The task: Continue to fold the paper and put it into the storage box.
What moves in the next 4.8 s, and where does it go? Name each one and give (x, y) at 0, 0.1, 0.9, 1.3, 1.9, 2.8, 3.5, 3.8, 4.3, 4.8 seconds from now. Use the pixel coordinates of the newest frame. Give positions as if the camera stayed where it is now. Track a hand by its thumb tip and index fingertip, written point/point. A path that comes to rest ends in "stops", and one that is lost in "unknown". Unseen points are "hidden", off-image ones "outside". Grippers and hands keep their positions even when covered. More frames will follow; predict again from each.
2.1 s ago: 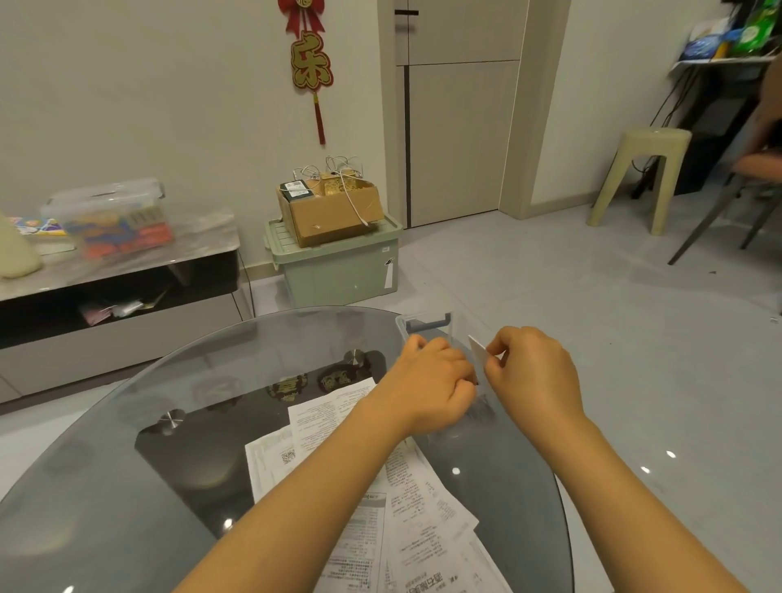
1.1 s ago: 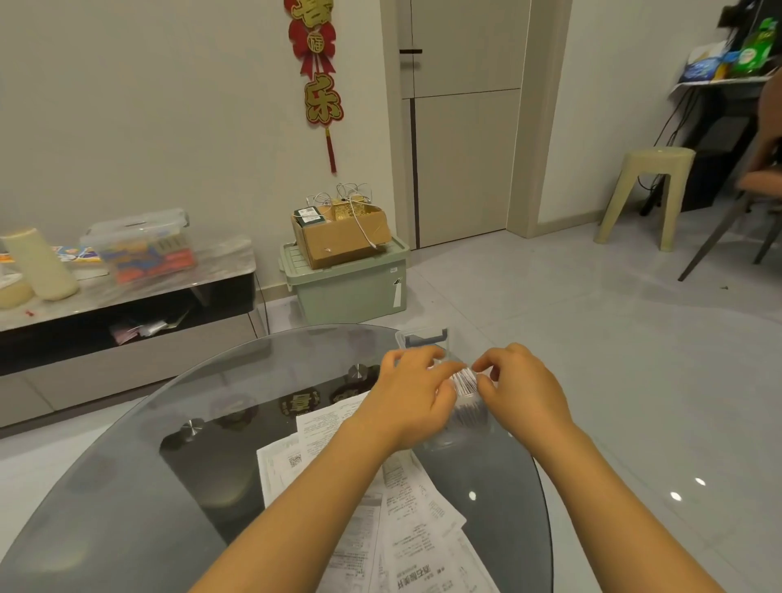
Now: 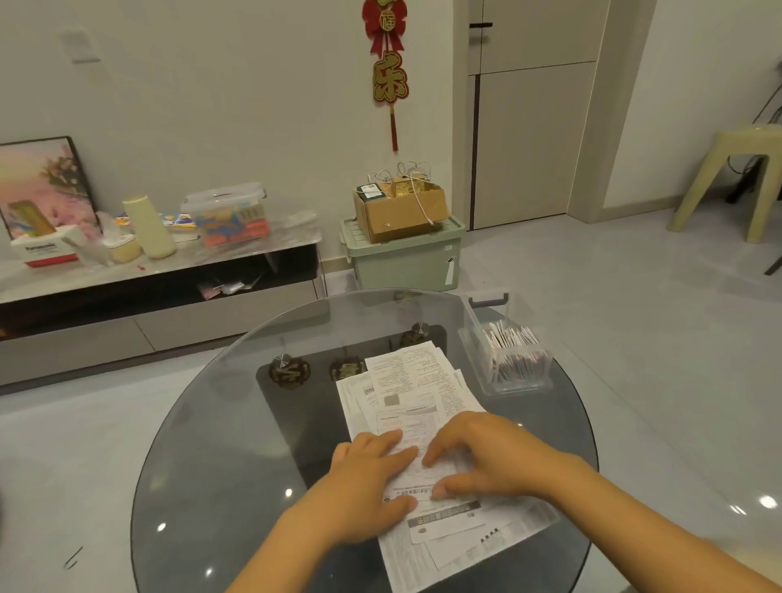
small white printed leaflet: (418, 459) (419, 464) (406, 424) (401, 426) (400, 442) (400, 450) (409, 438) (406, 441) (414, 419) (475, 353)
left hand: (417, 495)/(417, 437) (417, 503)/(418, 437) (398, 439)/(383, 398) (394, 439)/(363, 375) (397, 439)/(402, 429) (404, 448)/(402, 444) (394, 439)/(387, 396) (401, 445)/(407, 424) (403, 404)/(410, 407) (459, 322)/(465, 323)
right hand: (428, 488)/(415, 454) (431, 504)/(414, 462) (409, 424)/(415, 395) (406, 439)/(410, 367) (396, 437)/(392, 426) (412, 471)/(409, 452) (417, 438)/(423, 404) (401, 445)/(399, 424) (435, 415)/(443, 431) (499, 341)/(490, 345)

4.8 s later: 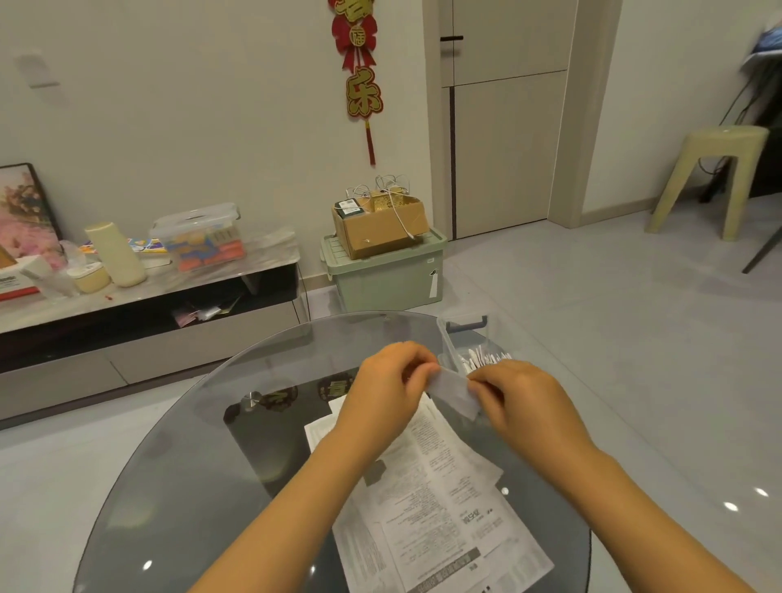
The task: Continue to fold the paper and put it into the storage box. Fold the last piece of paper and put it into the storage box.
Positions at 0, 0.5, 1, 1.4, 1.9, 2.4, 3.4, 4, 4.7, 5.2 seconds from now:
small white printed leaflet: (452, 391) (516, 337) (511, 351) (513, 367) hidden hidden hidden hidden hidden hidden
leaflet with grey title band: (413, 507) (413, 507) (413, 507) (413, 507) (413, 507) (413, 507) (410, 514) (391, 455) (401, 473) (399, 465)
left hand: (433, 358)/(440, 358) (503, 358)/(524, 360) (497, 369)/(506, 380) (499, 367)/(523, 361) (498, 363)/(520, 344) (420, 515)/(418, 459) (406, 561)/(407, 502) (388, 484)/(348, 415) (400, 495)/(399, 470) (387, 476)/(375, 433)
right hand: (476, 377)/(468, 381) (540, 336)/(535, 342) (532, 352)/(523, 354) (524, 351)/(523, 357) (522, 353)/(518, 352) (449, 467)/(434, 438) (419, 518)/(418, 505) (381, 476)/(392, 431) (405, 500)/(387, 458) (394, 469)/(390, 430)

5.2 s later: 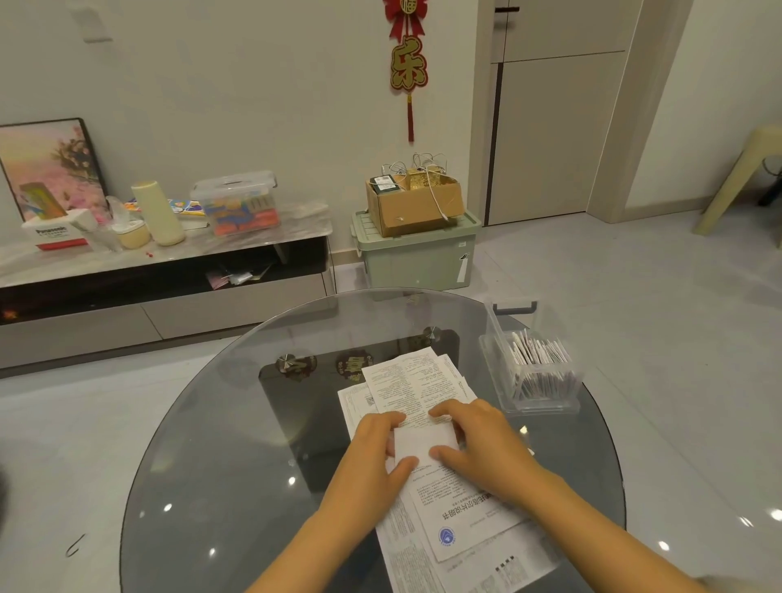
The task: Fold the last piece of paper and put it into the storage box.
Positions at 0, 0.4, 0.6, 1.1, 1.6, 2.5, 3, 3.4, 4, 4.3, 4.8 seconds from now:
leaflet with grey title band: (424, 440) (426, 448) (425, 446) (428, 425) (444, 382) (561, 318) (581, 324) (574, 337) (566, 348) (574, 332) (565, 354)
left hand: (419, 448)/(409, 405) (423, 456)/(425, 432) (425, 453)/(425, 431) (427, 422)/(431, 423) (455, 372)/(460, 364) (563, 325)/(567, 319) (566, 347)/(579, 350) (559, 349)/(565, 358) (552, 348)/(558, 364) stops
right hand: (426, 441)/(423, 404) (442, 436)/(421, 417) (430, 447)/(420, 419) (434, 420)/(429, 422) (473, 386)/(452, 368) (582, 314)/(584, 303) (599, 318)/(598, 309) (594, 321)/(592, 328) (580, 335)/(575, 337) (582, 317)/(585, 327) (580, 342)/(581, 353)

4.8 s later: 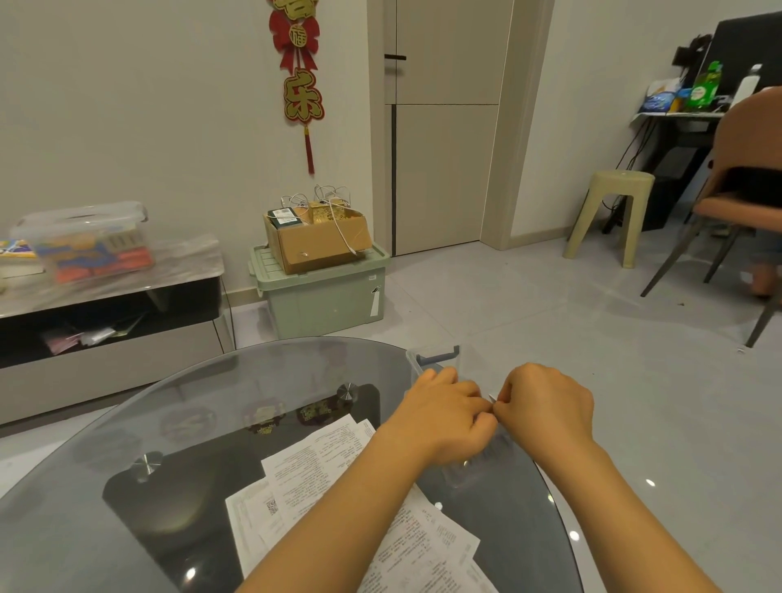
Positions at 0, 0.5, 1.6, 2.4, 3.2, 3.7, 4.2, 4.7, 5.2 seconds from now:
clear plastic storage box: (474, 422) (480, 425) (426, 400) (420, 405) stops
leaflet with blue round logo: (315, 465) (315, 465) (315, 465) (351, 542) (344, 514) (363, 563) (343, 522) (348, 515) (355, 533)
left hand: (487, 404)/(487, 416) (489, 407)/(508, 403) (417, 474)/(426, 414) outside/(358, 568) outside/(355, 570) (331, 589)/(349, 570) (287, 501)/(285, 489) outside/(347, 530) (323, 553)/(321, 578)
right hand: (509, 393)/(512, 407) (524, 399)/(512, 417) (443, 444)/(427, 414) outside/(378, 580) outside/(390, 587) (377, 537)/(383, 555) (364, 548)/(377, 467) (364, 539)/(360, 473) (370, 575)/(367, 518)

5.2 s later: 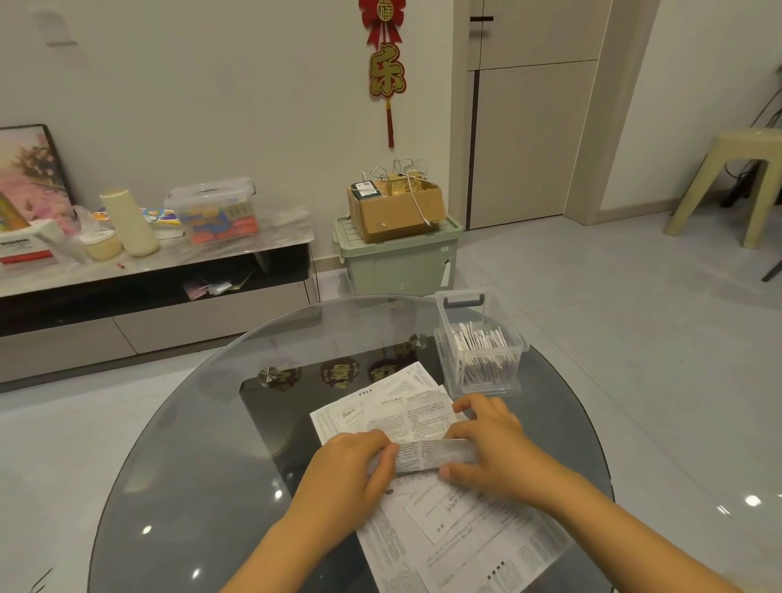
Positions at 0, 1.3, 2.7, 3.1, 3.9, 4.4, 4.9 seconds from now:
leaflet with blue round logo: (419, 446) (409, 448) (419, 461) (417, 464) (410, 456) (439, 372) (494, 308)
left hand: (397, 439)/(394, 458) (411, 477)/(402, 496) (434, 480)/(424, 444) (422, 481)/(415, 472) (411, 461)/(412, 434) (431, 380)/(429, 373) (481, 316)/(481, 308)
right hand: (431, 464)/(430, 429) (412, 467)/(407, 448) (425, 472)/(418, 438) (418, 472)/(418, 468) (415, 447)/(411, 440) (443, 370)/(444, 345) (487, 333)/(497, 316)

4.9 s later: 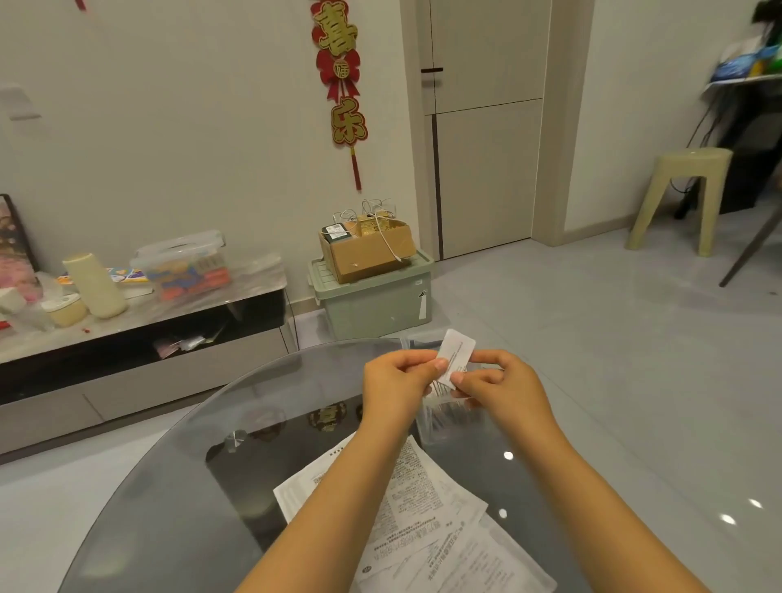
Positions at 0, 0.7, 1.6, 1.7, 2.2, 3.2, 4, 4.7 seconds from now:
clear plastic storage box: (442, 394) (451, 397) (442, 402) (443, 403) (451, 400) (455, 406) (452, 395) (452, 395)
leaflet with blue round logo: (453, 355) (476, 353) (469, 368) (470, 367) (477, 362) (479, 387) hidden hidden
leaflet with dense black text: (409, 495) (409, 495) (409, 495) (409, 495) (409, 495) (409, 495) (409, 495) (383, 520)
left hand: (442, 363)/(441, 355) (463, 376)/(477, 384) (447, 377)/(475, 380) (451, 376)/(474, 384) (465, 375)/(482, 377) (463, 381)/(484, 384) (406, 507)/(410, 462) (375, 527)/(383, 508)
right hand: (450, 379)/(459, 361) (490, 362)/(484, 355) (481, 367)/(486, 373) (481, 366)/(486, 372) (495, 361)/(493, 361) (497, 369)/(481, 377) (428, 482)/(415, 456) (413, 506)/(416, 519)

